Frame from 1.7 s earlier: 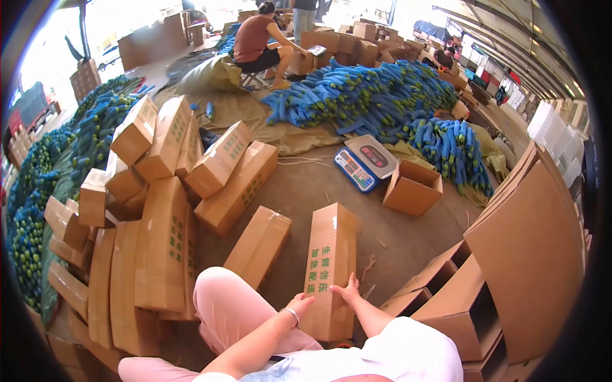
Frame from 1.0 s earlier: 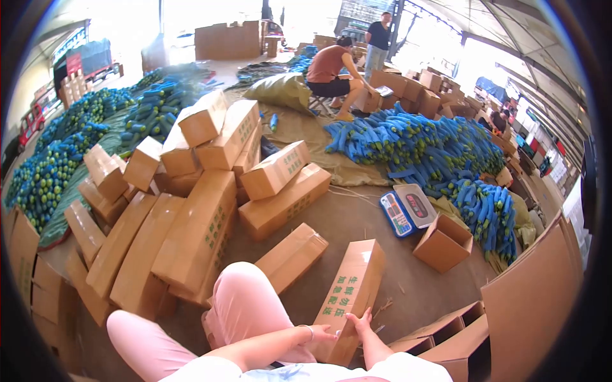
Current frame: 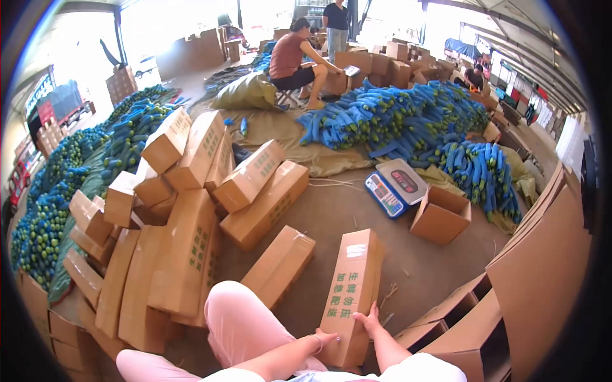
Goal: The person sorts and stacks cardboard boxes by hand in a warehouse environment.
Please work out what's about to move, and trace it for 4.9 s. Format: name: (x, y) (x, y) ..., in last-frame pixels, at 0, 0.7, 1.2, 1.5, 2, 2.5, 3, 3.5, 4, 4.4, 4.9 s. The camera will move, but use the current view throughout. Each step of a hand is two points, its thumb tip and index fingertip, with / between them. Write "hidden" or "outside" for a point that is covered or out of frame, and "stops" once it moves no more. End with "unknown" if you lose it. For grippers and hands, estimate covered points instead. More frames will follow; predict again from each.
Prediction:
long taped cardboard box with green print: (351, 296) (339, 272) (195, 203) (120, 275) (87, 362) hidden hidden hidden hidden hidden hidden
long taped cardboard box with green print: (143, 288) (143, 288) (143, 288) (143, 288) (143, 288) (143, 288) (143, 288) (143, 288) (143, 288) (143, 288) (155, 295)
left hand: (339, 332)/(321, 330) (333, 309)/(321, 302) (169, 314)/(164, 276) (134, 334)/(120, 319) unknown
right hand: (353, 315)/(377, 301) (367, 275)/(365, 264) (278, 227)/(256, 226) (166, 256)/(155, 260) (82, 334)/(86, 344) unknown

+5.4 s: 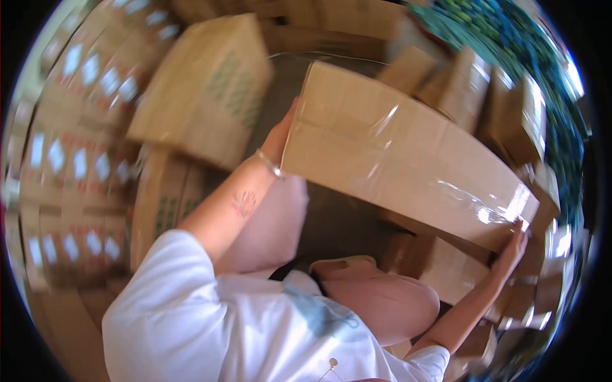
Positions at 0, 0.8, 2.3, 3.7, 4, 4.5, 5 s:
long taped cardboard box with green print: (406, 158) (186, 260) (204, 218) stops
long taped cardboard box with green print: (449, 270) hidden (459, 278) (431, 255) (415, 254) stops
left hand: (295, 107)/(315, 107) (192, 319)/(202, 312) (215, 158)/(223, 152) (410, 184)/(406, 182) (388, 163)/(384, 164) (385, 162)/(381, 163) (391, 163)/(385, 164)
right hand: (522, 223)/(520, 222) (184, 197)/(206, 180) (468, 291)/(477, 308) (467, 316)/(459, 325) (460, 311)/(457, 312) (460, 312)/(459, 315) (461, 305)/(460, 308)

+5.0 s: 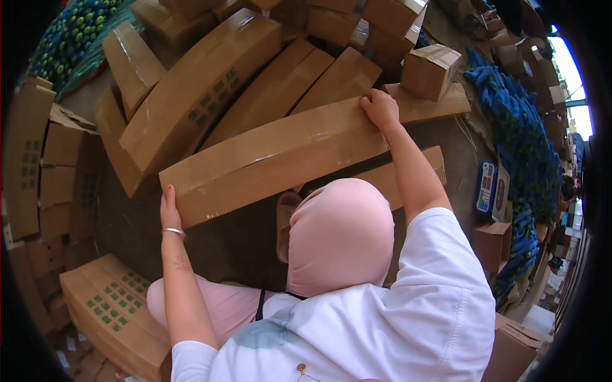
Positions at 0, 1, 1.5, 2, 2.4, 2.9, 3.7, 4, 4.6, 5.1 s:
long taped cardboard box with green print: (274, 160) (274, 158) (271, 155) (151, 298) (251, 364) (250, 347) (234, 367) stops
left hand: (167, 187)/(174, 186) (169, 187)/(174, 185) (174, 195)/(189, 189) outside outside outside/(303, 375) outside outside stops
right hand: (362, 99)/(368, 100) (403, 125)/(410, 129) (373, 104)/(369, 111) (77, 73)/(114, 53) (176, 374)/(172, 358) outside (132, 281)/(126, 266) (157, 230)/(154, 209) (201, 180)/(197, 162) (201, 185)/(197, 166)

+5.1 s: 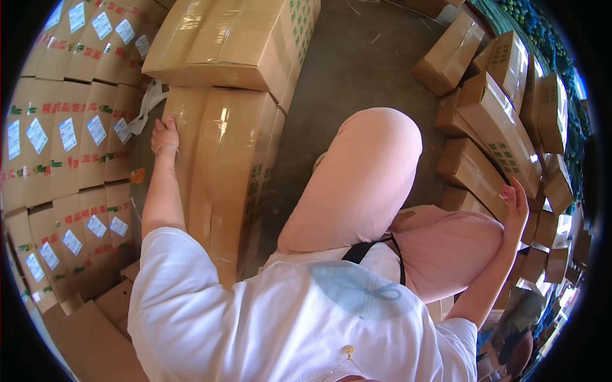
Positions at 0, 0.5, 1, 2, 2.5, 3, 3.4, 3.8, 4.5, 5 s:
long taped cardboard box with green print: (499, 132) (499, 132) (499, 132) (491, 155) (471, 174) (374, 103) (169, 228) (160, 192) (166, 182) (150, 173)
left hand: (169, 116)/(159, 122) (207, 121)/(189, 112) (433, 91)/(437, 86) (465, 77)/(461, 89) (437, 111)/(437, 120) (105, 174)/(135, 135) (171, 307)/(171, 294) (157, 273)/(161, 258) (153, 271)/(160, 255) (183, 274)/(193, 269)
right hand: (511, 188)/(512, 180) (528, 213)/(530, 202) (500, 232)/(498, 229) (521, 218)/(516, 224) (514, 230)/(509, 231) (583, 175)/(579, 154) (142, 163)/(166, 122) (143, 124)/(158, 96) (341, 29)/(339, 20) (497, 139)/(501, 132)

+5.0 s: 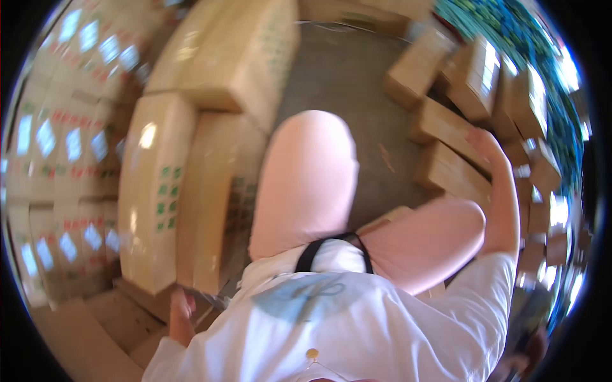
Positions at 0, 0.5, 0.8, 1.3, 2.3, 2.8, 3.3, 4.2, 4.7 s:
long taped cardboard box with green print: (451, 132) (451, 132) (447, 145) (449, 139) (219, 168) (192, 218) (194, 211) (193, 182) (196, 186)
left hand: (172, 283)/(182, 281) (333, 86)/(327, 81) (413, 109)/(409, 115) (426, 115)/(414, 114) (148, 310)/(141, 295) (188, 327)/(187, 319) (123, 298)/(124, 288) (139, 111)/(140, 121) (136, 112)/(127, 114)
right hand: (467, 136)/(470, 129) (485, 173)/(489, 176) (495, 165)/(501, 170) (496, 152)/(498, 165) outside (188, 130)/(198, 102) (220, 114)/(221, 91) (229, 140)/(244, 127) (248, 126)/(256, 116)

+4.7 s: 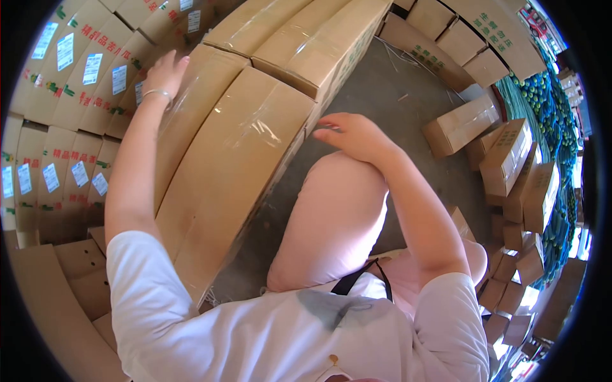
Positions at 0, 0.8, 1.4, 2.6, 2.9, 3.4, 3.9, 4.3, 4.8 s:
long taped cardboard box with green print: (234, 177) (215, 191) (224, 196) stops
long taped cardboard box with green print: (451, 246) (451, 246) hidden (429, 256) (437, 256) (479, 193) (202, 82) (137, 146) (159, 144)
left hand: (184, 59)/(170, 57) (131, 274)/(145, 259) (171, 270)/(176, 268) (436, 207)/(428, 207) (441, 212)/(435, 216) (447, 156)/(441, 154) (69, 260)/(77, 235) (82, 290)/(90, 278) (89, 271)/(99, 263)
right hand: (321, 136)/(327, 125) (429, 193)/(431, 185) (457, 267)/(443, 242) (478, 282)/(476, 290) (485, 276)/(478, 283) (546, 253)/(547, 250) unknown

